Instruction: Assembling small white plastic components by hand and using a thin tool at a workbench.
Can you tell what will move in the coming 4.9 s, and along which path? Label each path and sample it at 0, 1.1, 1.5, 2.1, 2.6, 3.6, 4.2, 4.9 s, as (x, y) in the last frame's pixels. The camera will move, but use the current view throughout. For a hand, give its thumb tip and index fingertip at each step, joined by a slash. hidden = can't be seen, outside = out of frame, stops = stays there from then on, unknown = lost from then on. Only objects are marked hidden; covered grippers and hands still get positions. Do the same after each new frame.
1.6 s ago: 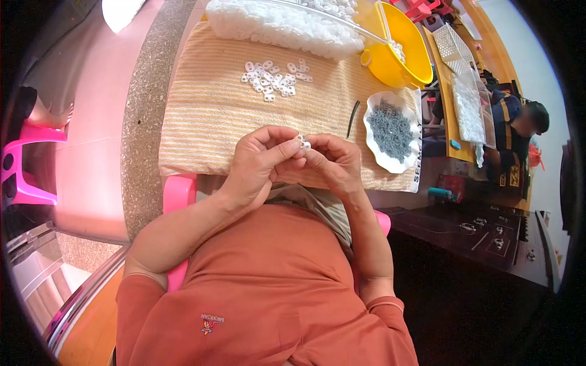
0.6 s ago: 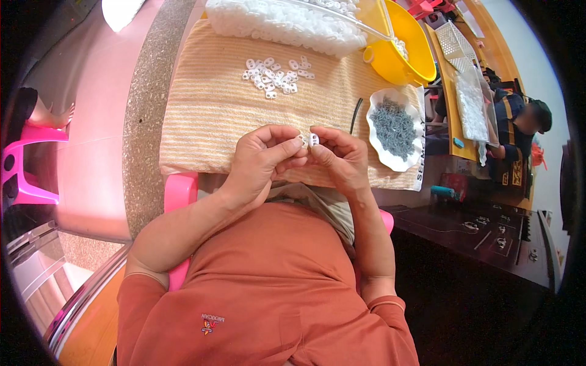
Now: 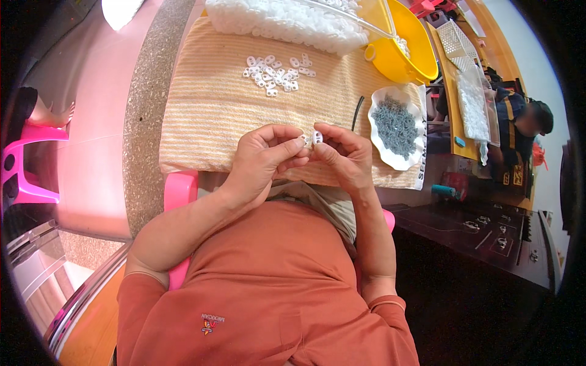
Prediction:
small white two-hole plastic insert: (304, 140) (305, 142) (306, 142) (307, 143) (307, 144) (312, 150) hidden hidden
white oval plastic shell: hidden (314, 141) (314, 140) (314, 142) (313, 144) (317, 151) (316, 158) (354, 115)
left hand: (297, 140)/(299, 136) (300, 142)/(302, 138) (301, 143)/(302, 138) (302, 143)/(304, 139) (301, 145)/(304, 141) (309, 152)/(307, 149) (311, 158)/(306, 157) (306, 144)/(307, 148)

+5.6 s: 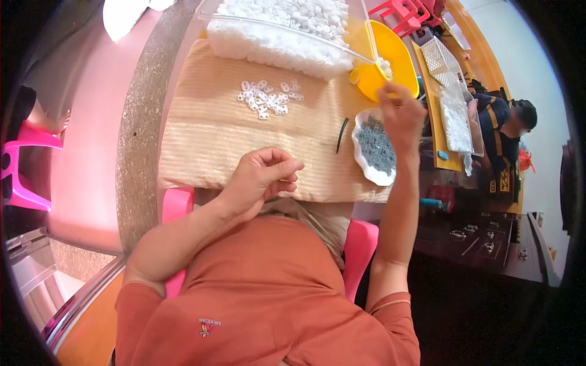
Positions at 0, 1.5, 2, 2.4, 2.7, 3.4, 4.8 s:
small white two-hole plastic insert: hidden hidden (291, 118) (288, 143) (286, 147) (289, 154) (293, 156)
left hand: (292, 162)/(293, 165) (297, 167)/(297, 167) (283, 149)/(285, 148) (279, 146)/(282, 147) (282, 154)/(282, 151) (286, 157)/(288, 152) (288, 159)/(289, 154)
right hand: (380, 94)/(385, 87) (283, 113)/(286, 107) (296, 125)/(298, 121) (296, 151)/(294, 143) (296, 160)/(290, 149) (333, 149)/(328, 141) (306, 155)/(304, 152)

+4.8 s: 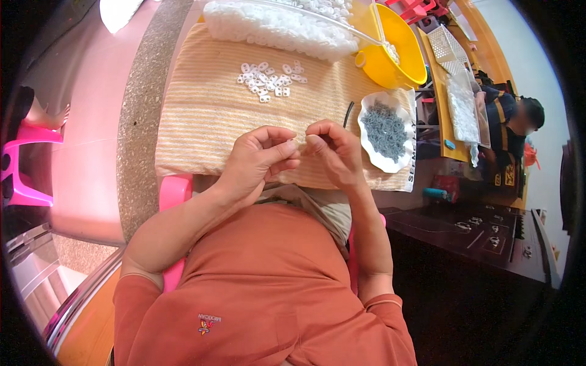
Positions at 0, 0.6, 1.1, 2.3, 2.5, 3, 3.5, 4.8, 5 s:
white oval plastic shell: (263, 66) (263, 66) (263, 66) (263, 66) (263, 66) (263, 66) (263, 66) (263, 66) (301, 106)
right hand: (309, 139)/(308, 136) (304, 142)/(301, 139) (306, 144)/(302, 141) (303, 145)/(299, 144) (303, 144)/(299, 142) (309, 136)/(304, 128) (275, 70)/(270, 63) (319, 111)/(315, 103) (309, 108)/(309, 103)

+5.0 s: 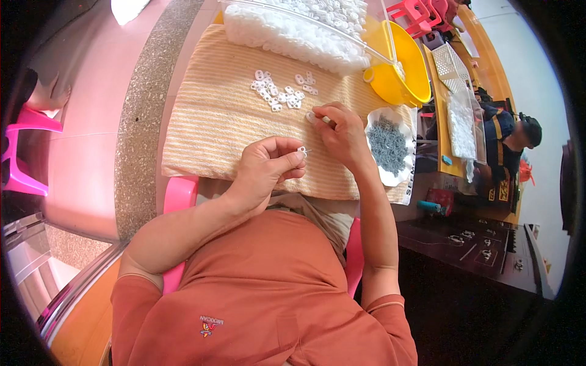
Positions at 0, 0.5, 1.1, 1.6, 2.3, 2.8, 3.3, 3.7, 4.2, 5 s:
white oval plastic shell: (311, 117) (312, 121) (313, 126) (317, 143) (318, 148) (315, 150) (314, 151) (312, 153) stops
right hand: (317, 119)/(317, 114) (313, 124)/(312, 119) (317, 133)/(316, 123) (317, 150)/(314, 136) (317, 156)/(313, 139) (315, 159)/(312, 142) (314, 159)/(310, 143) (311, 162)/(308, 145) (311, 163)/(307, 147) (313, 166)/(309, 149)

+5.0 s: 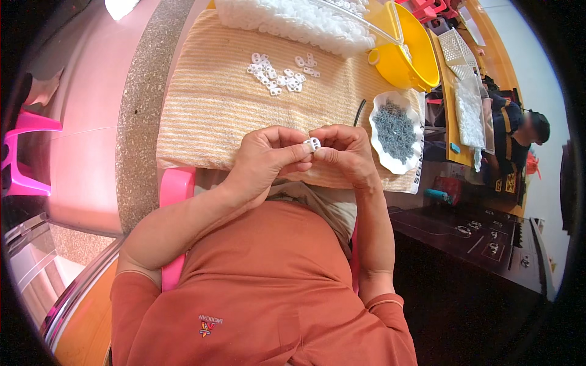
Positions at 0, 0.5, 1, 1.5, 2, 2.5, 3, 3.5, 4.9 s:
white oval plastic shell: (314, 144) (314, 146) (313, 147) (313, 148) (313, 144) (315, 146) (314, 148) (331, 127) hidden
right hand: (316, 154)/(311, 136) (318, 154)/(311, 136) (318, 155)/(310, 137) (316, 157)/(310, 139) (316, 152)/(311, 138) (314, 159)/(310, 139) (312, 160)/(311, 142) (327, 136)/(330, 127) (272, 68)/(274, 62)

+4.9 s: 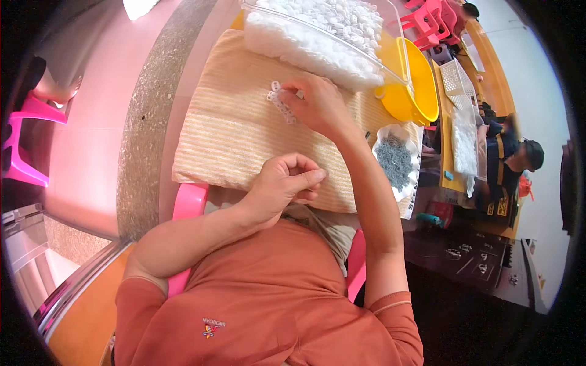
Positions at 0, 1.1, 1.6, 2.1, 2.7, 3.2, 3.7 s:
small white two-hole plastic insert: hidden hidden (310, 113) (306, 145) (312, 166) (311, 157) (312, 161)
left hand: (319, 172)/(318, 172) (316, 170)/(314, 170) (314, 168)/(314, 168) (306, 153)/(307, 152) (305, 158)/(307, 158) stops
right hand: (287, 97)/(289, 90) (309, 111)/(309, 105) (318, 112)/(315, 106) (314, 146)/(310, 139) (318, 178)/(320, 167) (376, 177)/(382, 172) (369, 181)/(382, 173)

